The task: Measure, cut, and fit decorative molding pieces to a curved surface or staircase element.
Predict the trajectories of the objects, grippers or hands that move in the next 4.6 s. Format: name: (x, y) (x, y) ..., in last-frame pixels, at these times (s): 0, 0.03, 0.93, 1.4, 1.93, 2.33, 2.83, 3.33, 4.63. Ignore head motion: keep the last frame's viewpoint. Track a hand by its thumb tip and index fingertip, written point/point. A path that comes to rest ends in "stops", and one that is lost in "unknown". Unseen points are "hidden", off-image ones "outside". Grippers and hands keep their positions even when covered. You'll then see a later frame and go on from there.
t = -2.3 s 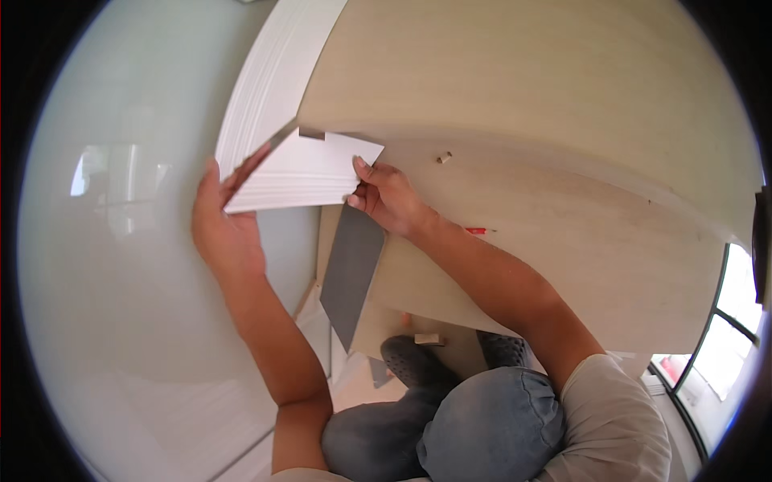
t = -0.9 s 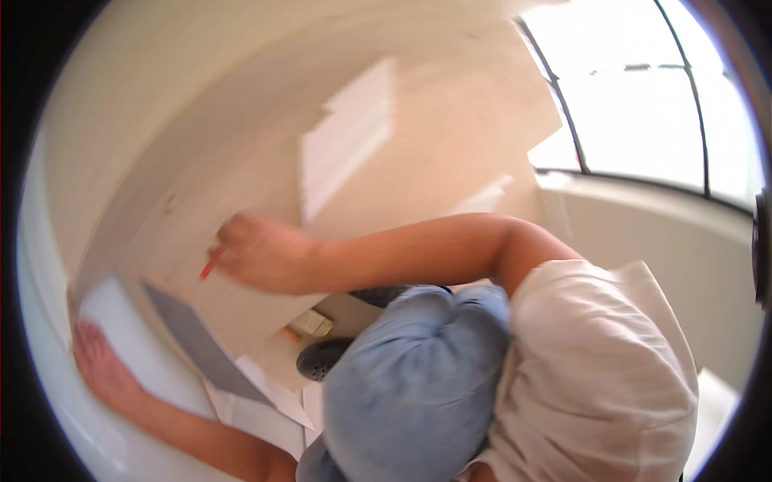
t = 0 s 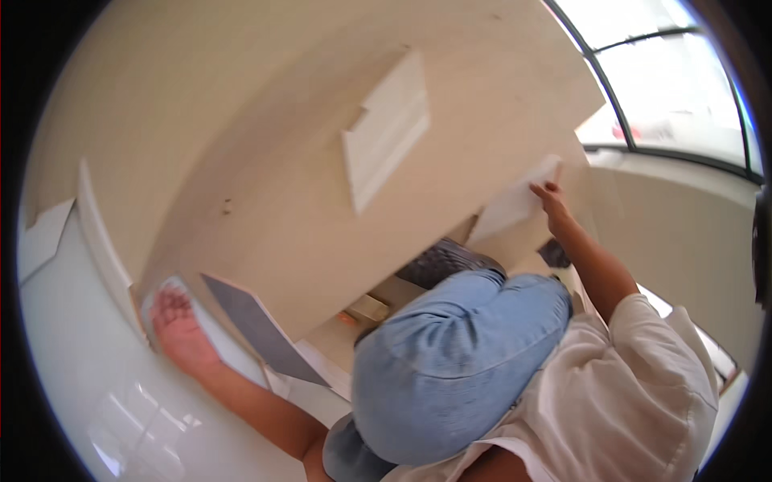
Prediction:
angle-cut white molding piece: (514, 202) (495, 196) (234, 278) (201, 326) (177, 336) (180, 344) (178, 353) (171, 354) (164, 391)
red carpenter's pencil: (557, 176) (548, 172) (428, 106) (227, 219) (206, 256) (204, 255) (201, 255) (202, 252) (167, 279)
left hand: (149, 323)/(148, 299) (151, 320)/(153, 296) (279, 223)/(247, 200) (175, 324)/(152, 328) (157, 304)/(137, 315) (156, 307)/(126, 317) (157, 305)/(126, 317) (155, 306)/(133, 319) (152, 294)/(123, 302)
right hand: (529, 182)/(532, 182) (528, 181)/(531, 180) (401, 128)/(396, 137) (208, 247)/(216, 260) (204, 284)/(200, 284) (202, 288)/(195, 287) (202, 286)/(206, 298) (202, 283)/(199, 292) (145, 293)/(141, 291)

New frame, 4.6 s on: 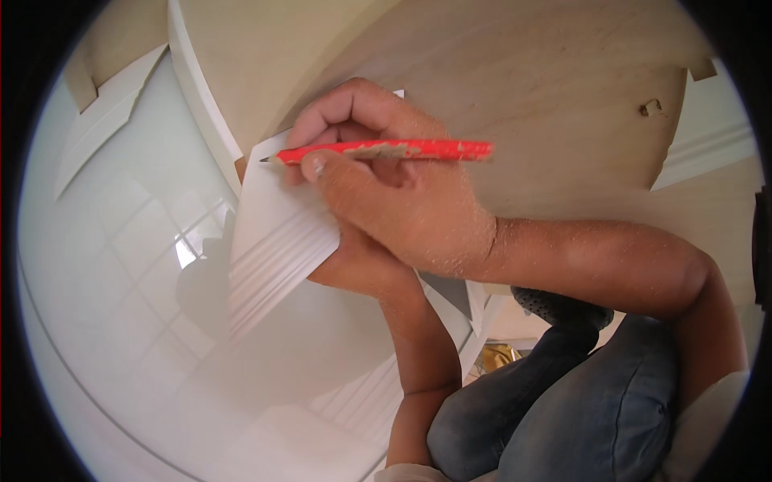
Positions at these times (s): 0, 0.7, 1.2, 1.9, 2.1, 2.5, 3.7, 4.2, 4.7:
angle-cut white molding piece: (287, 223) (284, 220) (280, 224) (285, 220) (285, 220) (287, 221) (297, 206) (355, 202) (409, 121)
red carpenter's pencil: (380, 151) (360, 134) (357, 133) (367, 128) (368, 126) (386, 120) (403, 106) (515, 134) (754, 232)
left hand: (327, 152)/(262, 147) (329, 172)/(260, 181) (325, 179)/(257, 185) (335, 168)/(256, 176) (334, 160)/(256, 165) (343, 160)/(279, 154) (325, 172)/(301, 169) (372, 184)/(339, 172) (374, 134)/(373, 106)
right hand: (314, 158)/(306, 145) (303, 150)/(311, 132) (294, 151)/(306, 138) (309, 145)/(313, 135) (309, 145)/(313, 137) (329, 127)/(324, 131) (353, 112)/(345, 117) (463, 118)/(449, 118) (720, 202)/(713, 143)

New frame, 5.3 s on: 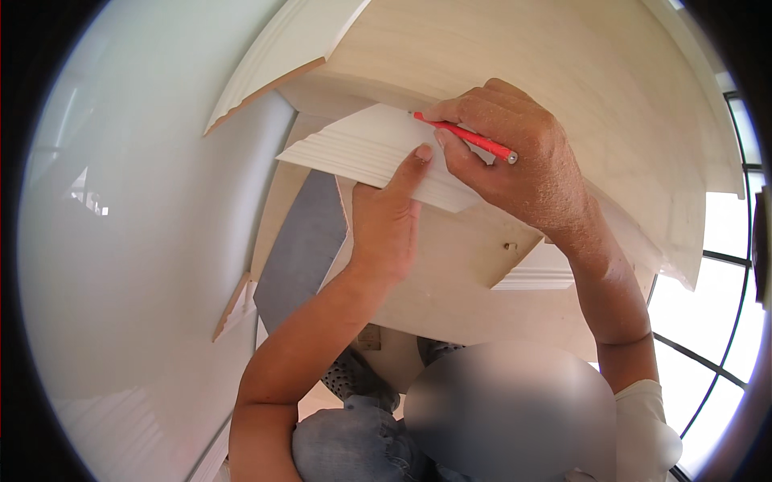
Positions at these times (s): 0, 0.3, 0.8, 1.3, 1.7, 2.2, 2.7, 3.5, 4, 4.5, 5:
angle-cut white molding piece: (392, 151) (391, 150) (405, 186) (422, 313) (298, 481) outside outside outside hidden (72, 344) (100, 327)
red carpenter's pencil: (466, 135) (483, 137) (583, 267) (546, 310) (537, 299) (474, 404) outside outside hidden (64, 330) (96, 315)
left hand: (428, 150)/(413, 129) (429, 151)/(411, 128) (409, 188)/(396, 168) (429, 356)/(412, 333) outside/(292, 478) outside outside outside (112, 467)/(113, 458) (90, 420)/(94, 417) (66, 360)/(67, 360)
right hand: (448, 138)/(445, 123) (463, 136)/(458, 121) (559, 278)/(555, 272) (542, 340)/(534, 336) (529, 321)/(525, 317) (454, 318)/(441, 291) outside outside unknown

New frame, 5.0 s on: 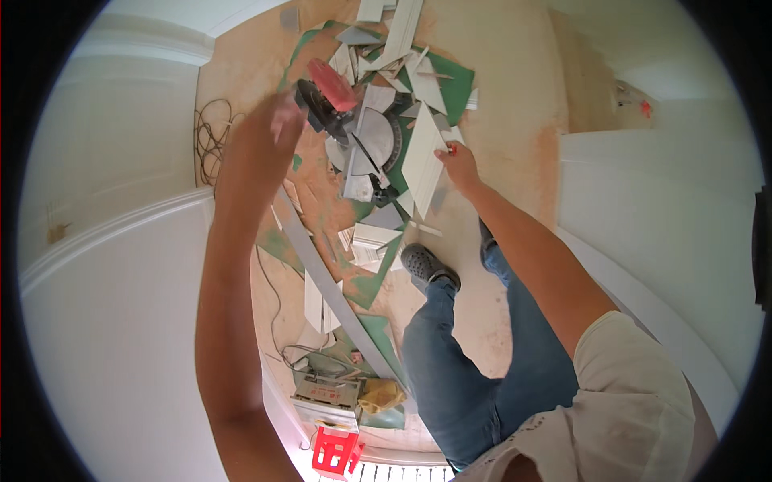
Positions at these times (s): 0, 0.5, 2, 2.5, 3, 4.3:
angle-cut white molding piece: (423, 159) (381, 134) (366, 149) stops
miter saw with red handle: (328, 99) (310, 89) (365, 142) stops
left hand: (301, 112)/(289, 98) (305, 46)/(293, 55) (384, 131)/(372, 125) unknown
right hand: (433, 152)/(440, 150) (390, 126)/(400, 116) (375, 123)/(381, 109) (380, 129)/(388, 113) (377, 130)/(388, 117) (377, 122)/(389, 113)

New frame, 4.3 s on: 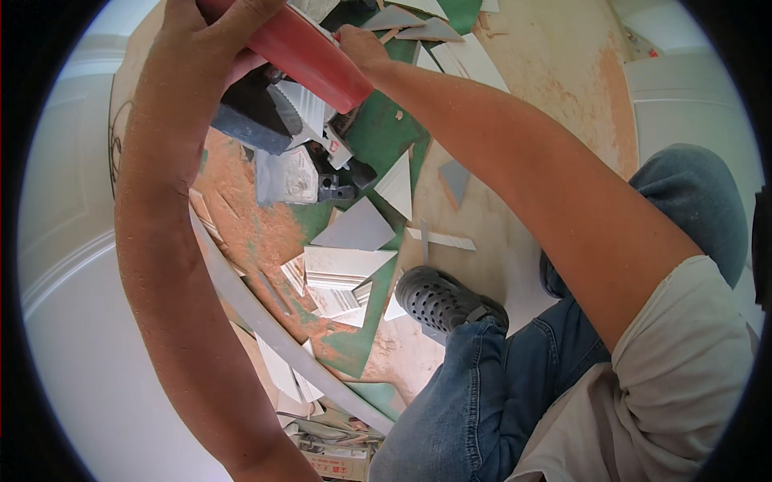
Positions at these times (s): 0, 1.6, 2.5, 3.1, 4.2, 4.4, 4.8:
angle-cut white molding piece: (309, 104) (310, 101) (305, 103) (312, 68) (311, 36) stops
miter saw with red handle: (283, 70) (302, 80) (295, 66) (259, 50) (291, 60) (302, 60) (306, 69)
left hand: outside outside outside outside (324, 8)/outside (341, 20)/outside (369, 57)/(279, 20)

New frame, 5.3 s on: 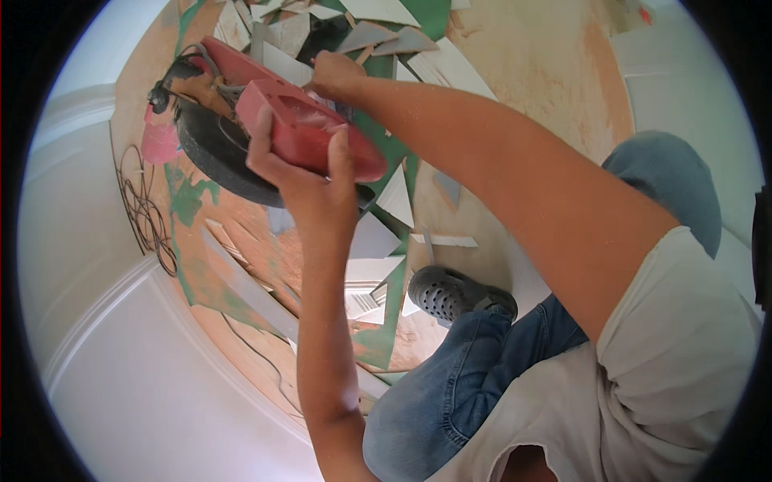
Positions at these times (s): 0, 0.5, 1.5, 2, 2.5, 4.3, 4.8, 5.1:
angle-cut white molding piece: (289, 69) (288, 102) (312, 91) hidden hidden outside outside (359, 472)
red carpenter's pencil: hidden hidden hidden hidden hidden hidden outside (327, 458)
miter saw with red handle: (280, 133) (159, 91) (156, 85) (171, 89) (161, 76) stops
left hand: (340, 127)/(256, 107) (104, 39)/(120, 36) (111, 30)/(122, 35) (138, 45)/(126, 57) unknown
right hand: (296, 93)/(318, 68) (297, 100)/(317, 66) (312, 69)/(319, 50) unknown

